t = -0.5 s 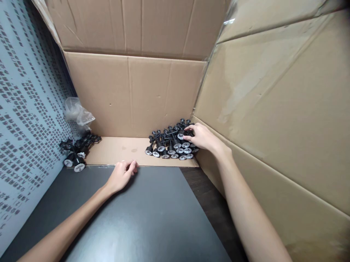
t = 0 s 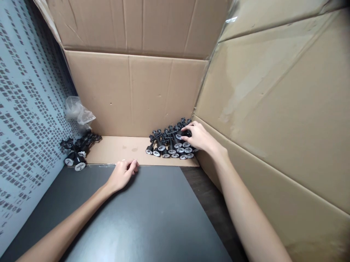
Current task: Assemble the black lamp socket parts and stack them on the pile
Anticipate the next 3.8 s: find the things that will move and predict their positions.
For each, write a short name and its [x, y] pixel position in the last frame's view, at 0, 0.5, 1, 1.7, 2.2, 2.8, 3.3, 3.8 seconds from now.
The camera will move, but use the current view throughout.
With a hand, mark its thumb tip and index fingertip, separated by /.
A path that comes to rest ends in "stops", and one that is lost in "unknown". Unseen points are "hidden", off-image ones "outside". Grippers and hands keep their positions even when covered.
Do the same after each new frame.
left hand: [138, 160]/[139, 170] [138, 160]/[139, 170] [137, 160]/[139, 171] [138, 160]/[139, 171] [138, 160]/[139, 171] [136, 160]/[138, 171] [90, 148]/[87, 145] [84, 155]/[80, 152]
right hand: [182, 136]/[181, 132] [185, 133]/[183, 130] [186, 131]/[183, 128] [187, 135]/[183, 132] [187, 135]/[183, 131] [156, 144]/[159, 140] [135, 170]/[145, 168] [133, 170]/[145, 168]

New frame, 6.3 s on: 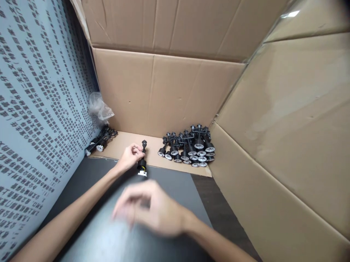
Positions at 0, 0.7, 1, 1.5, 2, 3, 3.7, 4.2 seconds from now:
black three-socket lamp part with white base: [143, 162] [148, 164] [151, 166] [150, 163] stops
left hand: [144, 156]/[141, 151] [145, 156]/[144, 158] [148, 164]/[151, 160] [149, 166]/[153, 154] [152, 164]/[154, 154] [151, 161]/[153, 154] [152, 163]/[153, 156] [152, 162]/[154, 157]

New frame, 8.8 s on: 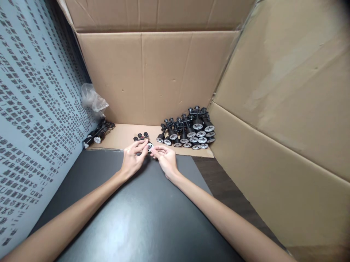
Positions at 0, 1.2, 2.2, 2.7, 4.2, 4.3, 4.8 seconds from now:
right hand: [150, 149]/[153, 149] [151, 147]/[153, 148] [152, 147]/[155, 148] [151, 147]/[150, 140] stops

